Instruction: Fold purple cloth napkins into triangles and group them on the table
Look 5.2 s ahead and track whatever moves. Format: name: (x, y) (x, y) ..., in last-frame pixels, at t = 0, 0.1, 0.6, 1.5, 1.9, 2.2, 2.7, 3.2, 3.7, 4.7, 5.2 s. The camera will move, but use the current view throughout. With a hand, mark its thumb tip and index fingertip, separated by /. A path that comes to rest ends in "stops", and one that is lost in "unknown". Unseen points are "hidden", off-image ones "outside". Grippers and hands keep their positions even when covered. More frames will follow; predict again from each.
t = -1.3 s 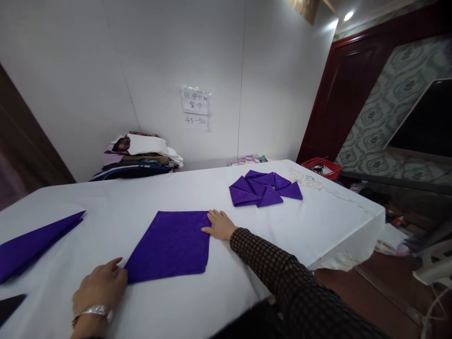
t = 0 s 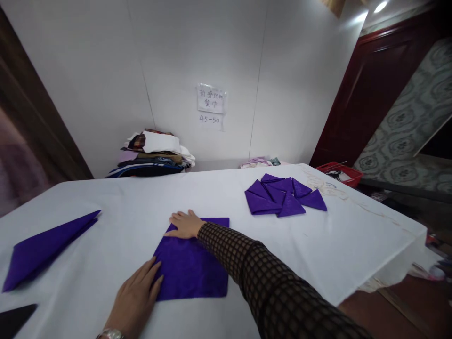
purple cloth napkin: (195, 257) (195, 257) (195, 257) (196, 253) (195, 256) (195, 254) (196, 257) (195, 251) (207, 259) (193, 254) (191, 254)
left hand: (158, 278)/(162, 264) (159, 278)/(162, 264) (159, 276)/(165, 263) (172, 284)/(176, 268) (199, 309)/(202, 294) (199, 291)/(201, 288) (209, 300)/(208, 281) (208, 280)/(208, 282) (186, 274)/(189, 273) (179, 285)/(163, 261) (166, 283)/(158, 266)
right hand: (165, 236)/(166, 223) (166, 234)/(169, 219) (164, 249)/(163, 232) (238, 254)/(224, 243) (239, 258)/(225, 252) (237, 272)/(219, 262) (234, 271)/(218, 266) (230, 275)/(217, 260) (228, 271)/(240, 270) (193, 236)/(199, 239) (189, 235)/(199, 237)

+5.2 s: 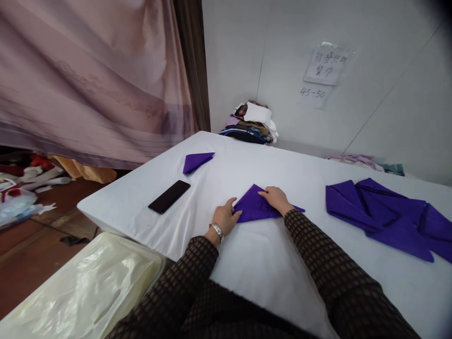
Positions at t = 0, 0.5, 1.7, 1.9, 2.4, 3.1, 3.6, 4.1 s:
left hand: (239, 211)/(237, 199) (238, 209)/(237, 200) (238, 207)/(235, 199) (237, 207)/(233, 200) (234, 215)/(230, 203) (222, 219)/(225, 208) (226, 224)/(226, 222) (224, 224)/(225, 225)
right hand: (259, 192)/(265, 198) (258, 191)/(264, 197) (258, 191)/(263, 194) (258, 191)/(263, 193) (259, 190)/(264, 193) (260, 191)/(267, 194) (260, 191)/(266, 194) (261, 191)/(266, 188)

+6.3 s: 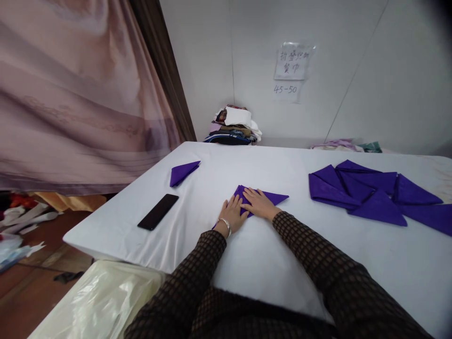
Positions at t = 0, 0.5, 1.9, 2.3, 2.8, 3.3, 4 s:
purple cloth napkin: (248, 202) (248, 202) (248, 205) (248, 215) (253, 222) (256, 212) (258, 208)
left hand: (248, 212)/(242, 200) (251, 199)/(249, 189) (247, 202)/(243, 194) (239, 213)/(242, 203) (238, 216)/(240, 213) (235, 213)/(238, 216) (238, 205)/(236, 213)
right hand: (241, 206)/(242, 193) (242, 207)/(240, 191) (271, 206)/(271, 195) (269, 209)/(268, 196) (257, 261)/(238, 245) (264, 220)/(257, 220) (268, 195)/(271, 188)

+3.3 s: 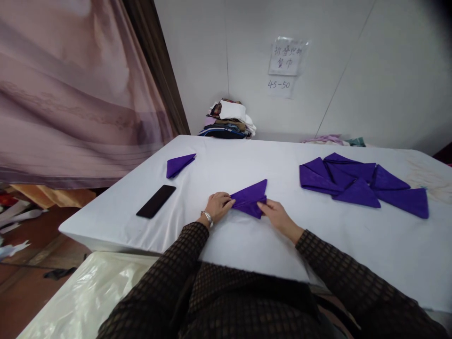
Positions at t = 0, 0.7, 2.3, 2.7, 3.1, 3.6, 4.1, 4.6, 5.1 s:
left hand: (231, 200)/(234, 203) (234, 193)/(232, 201) (233, 194)/(231, 199) (232, 192)/(231, 199) (232, 192)/(231, 199) (231, 193)/(231, 200) (231, 192)/(231, 199) (230, 192)/(230, 199) (228, 195)/(231, 189)
right hand: (258, 204)/(252, 205) (262, 184)/(264, 178) (261, 178)/(264, 172) (262, 179)/(263, 173) (265, 180)/(261, 177) (265, 181)/(265, 181) (265, 178)/(265, 179) stops

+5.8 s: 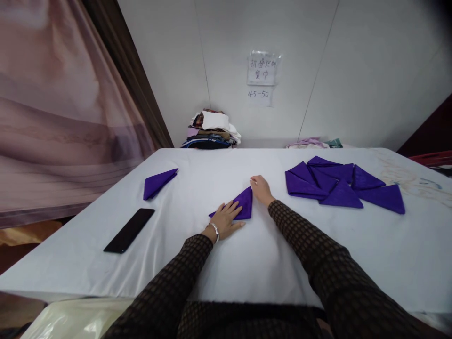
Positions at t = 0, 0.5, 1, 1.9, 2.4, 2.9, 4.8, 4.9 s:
purple cloth napkin: (239, 207) (239, 207) (237, 208) (236, 206) (239, 207) (239, 212) (229, 212) (230, 213)
left hand: (244, 223)/(242, 208) (243, 223)/(243, 206) (234, 221)/(229, 206) (243, 221)/(236, 204) (240, 219)/(236, 206) (229, 218)/(237, 207) (213, 212)/(215, 203) (220, 207)/(218, 197)
right hand: (249, 184)/(247, 182) (227, 206)/(232, 195) (233, 204)/(240, 193) (237, 203)/(239, 194) (244, 195)/(246, 188) (249, 205)/(253, 199) (237, 210)/(238, 199) (237, 211)/(237, 198)

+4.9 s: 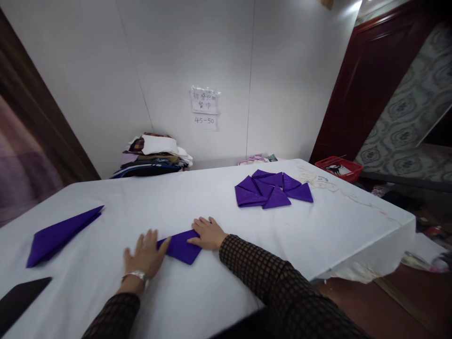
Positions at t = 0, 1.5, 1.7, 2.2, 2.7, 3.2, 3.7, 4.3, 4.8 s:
left hand: (168, 243)/(166, 231) (192, 248)/(189, 233) unknown
right hand: (187, 241)/(188, 226) (252, 206)/(249, 195) (250, 206)/(246, 199) (248, 205)/(244, 198) (252, 205)/(252, 198) (251, 206)/(249, 203) (253, 206)/(245, 200) (224, 222)/(221, 211) (177, 265)/(178, 241)

